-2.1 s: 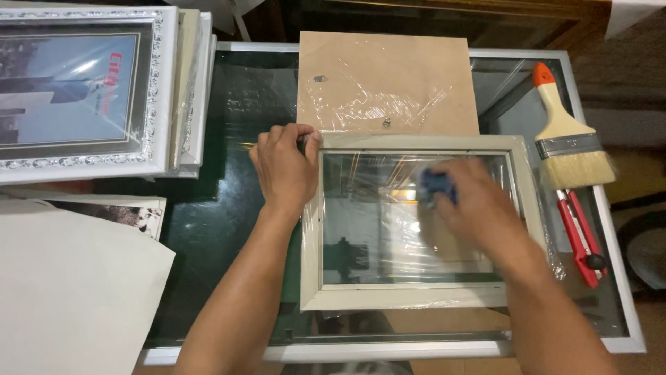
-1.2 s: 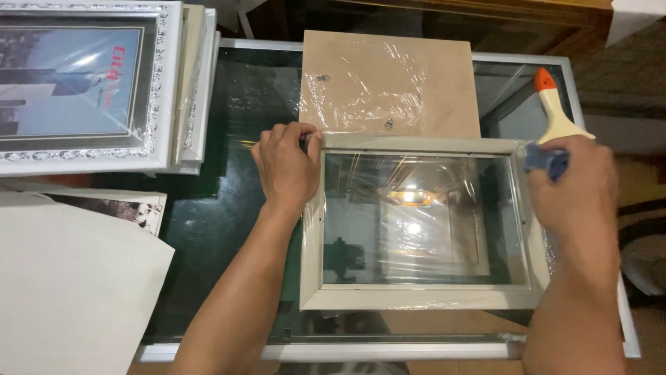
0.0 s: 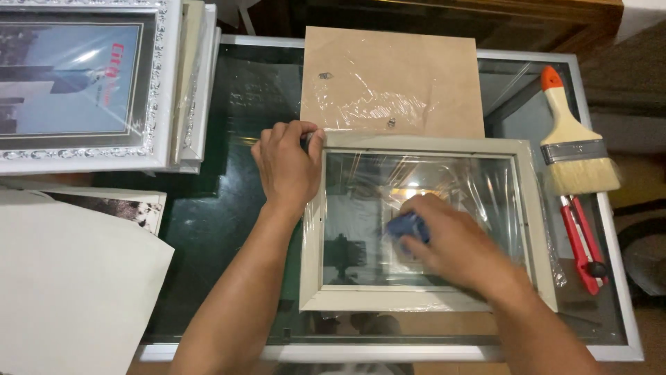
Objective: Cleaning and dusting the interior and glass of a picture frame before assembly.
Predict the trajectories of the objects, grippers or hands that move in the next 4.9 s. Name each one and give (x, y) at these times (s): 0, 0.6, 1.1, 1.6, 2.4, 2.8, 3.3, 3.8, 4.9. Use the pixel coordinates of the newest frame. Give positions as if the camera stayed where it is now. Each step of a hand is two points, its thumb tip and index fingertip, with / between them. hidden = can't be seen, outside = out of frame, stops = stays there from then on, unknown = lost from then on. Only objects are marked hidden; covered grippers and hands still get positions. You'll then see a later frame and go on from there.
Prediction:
small blue cloth: (407, 228) (357, 240) (485, 175) (336, 188) (348, 167) (347, 268) (501, 254) (393, 200) (499, 170)
left hand: (321, 135)/(314, 134) (327, 144)/(314, 136) (328, 143)/(316, 133) (324, 141)/(314, 128) (324, 164)/(322, 141) (318, 166)/(314, 145) stops
right hand: (412, 246)/(404, 218) (372, 261)/(351, 221) (481, 193)/(502, 177) (358, 194)/(339, 172) (357, 180)/(347, 161) (373, 283)/(345, 268) (509, 269)/(491, 252) (411, 216)/(395, 187) (508, 187)/(500, 161)

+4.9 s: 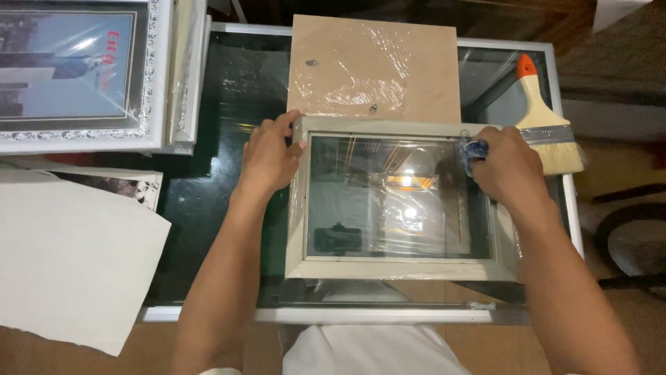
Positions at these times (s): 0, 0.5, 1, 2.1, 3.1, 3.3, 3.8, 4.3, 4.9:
small blue cloth: (473, 153) (455, 239) (374, 218) (456, 181) (306, 163) (379, 155) (368, 165) (323, 232) (386, 163)
left hand: (301, 148)/(296, 116) (298, 146)/(295, 116) (303, 150)/(295, 121) (301, 150)/(298, 120) (303, 151)/(298, 121) (304, 151)/(298, 121) (299, 142)/(301, 121) (300, 146)/(299, 121) (376, 180)/(373, 168)
right hand: (481, 169)/(475, 144) (484, 263)/(445, 224) (396, 243)/(369, 223) (459, 199)/(461, 166) (326, 171)/(312, 148) (393, 175)/(382, 146) (380, 182)/(372, 148) (351, 233)/(324, 213) (406, 189)/(396, 140)

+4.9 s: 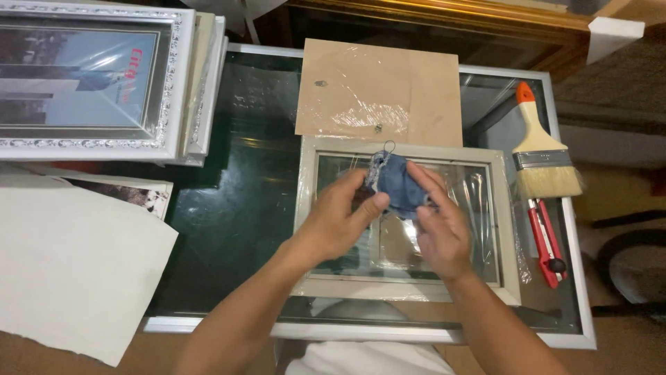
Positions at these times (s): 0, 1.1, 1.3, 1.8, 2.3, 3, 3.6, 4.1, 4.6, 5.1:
small blue cloth: (398, 183) (371, 165) (334, 141) hidden hidden hidden (349, 206) hidden hidden hidden
left hand: (388, 199)/(384, 188) (369, 174)/(366, 159) (328, 143)/(332, 143) (352, 167)/(340, 162) (475, 185)/(469, 175) (435, 186)/(432, 177) (348, 211)/(338, 198) (478, 219)/(479, 213) (374, 243)/(382, 243) (425, 243)/(424, 248)
right hand: (416, 209)/(408, 162) (397, 226)/(391, 180) (456, 191)/(451, 159) (480, 155)/(477, 152) (485, 158)/(475, 154) (485, 163)/(474, 153) (482, 163)/(474, 151) (471, 166)/(470, 151) (472, 161)/(470, 149) (474, 160)/(472, 148)

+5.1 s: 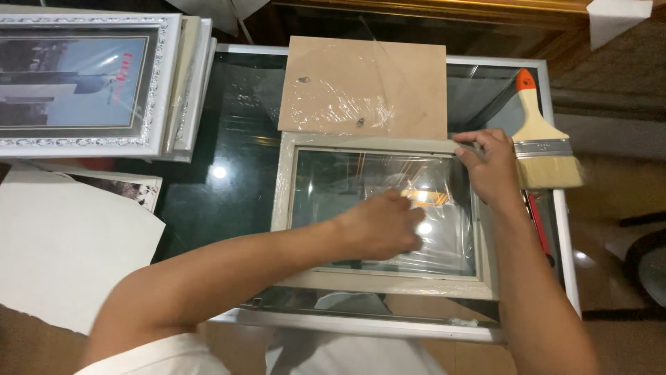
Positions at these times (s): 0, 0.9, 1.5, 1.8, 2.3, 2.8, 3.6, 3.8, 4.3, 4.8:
small blue cloth: hidden (311, 241) (468, 225) (359, 222) (423, 208) (395, 219) (462, 203) (434, 207) (348, 186) (449, 185)
left hand: (404, 237)/(403, 243) (309, 232)/(319, 235) (460, 222)/(471, 219) (353, 220)/(363, 221) (415, 205)/(424, 203) (387, 217)/(397, 217) (456, 195)/(465, 192) (424, 205)/(437, 203) (341, 189)/(352, 181) (435, 185)/(451, 172)

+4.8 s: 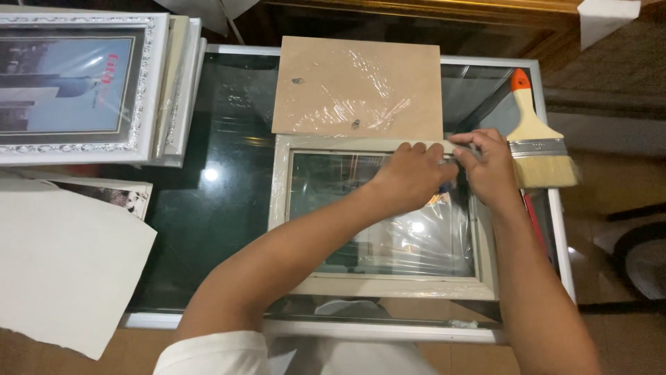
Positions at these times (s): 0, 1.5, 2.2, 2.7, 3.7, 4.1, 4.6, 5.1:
cream picture frame with glass: (380, 214) (372, 220) (383, 213) (360, 217) (372, 213) stops
left hand: (432, 185)/(447, 172) (346, 181)/(350, 169) (390, 210)/(395, 198) (386, 187)/(391, 176) (320, 173)/(320, 157) (442, 182)/(442, 177) (334, 210)/(338, 197) (425, 175)/(424, 172)
right hand: (456, 152)/(450, 141) (446, 155)/(440, 143) (460, 154)/(452, 141) (442, 157)/(438, 144) (458, 155)/(451, 142) stops

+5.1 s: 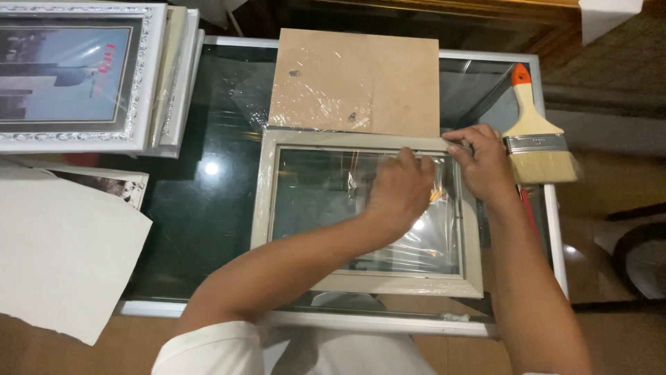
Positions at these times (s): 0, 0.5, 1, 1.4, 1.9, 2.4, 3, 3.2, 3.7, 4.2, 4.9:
small blue cloth: hidden hidden hidden hidden hidden (361, 234) (355, 203) (353, 194) (341, 177) (309, 240) (316, 181)
left hand: (418, 171)/(417, 169) (447, 223)/(454, 217) (442, 163)/(448, 156) (423, 258)/(421, 256) (391, 217)/(398, 219) (363, 242)/(360, 244) (354, 165)/(355, 158) (345, 199)/(348, 195) (331, 186)/(334, 171) (303, 250)/(312, 238) (311, 193)/(313, 175)
right hand: (450, 150)/(445, 139) (452, 149)/(445, 138) (452, 150)/(446, 137) (455, 151)/(448, 141) (452, 151)/(445, 139) (355, 144)/(363, 136) (358, 147)/(368, 139) (354, 148)/(366, 138) (353, 152)/(369, 138) stops

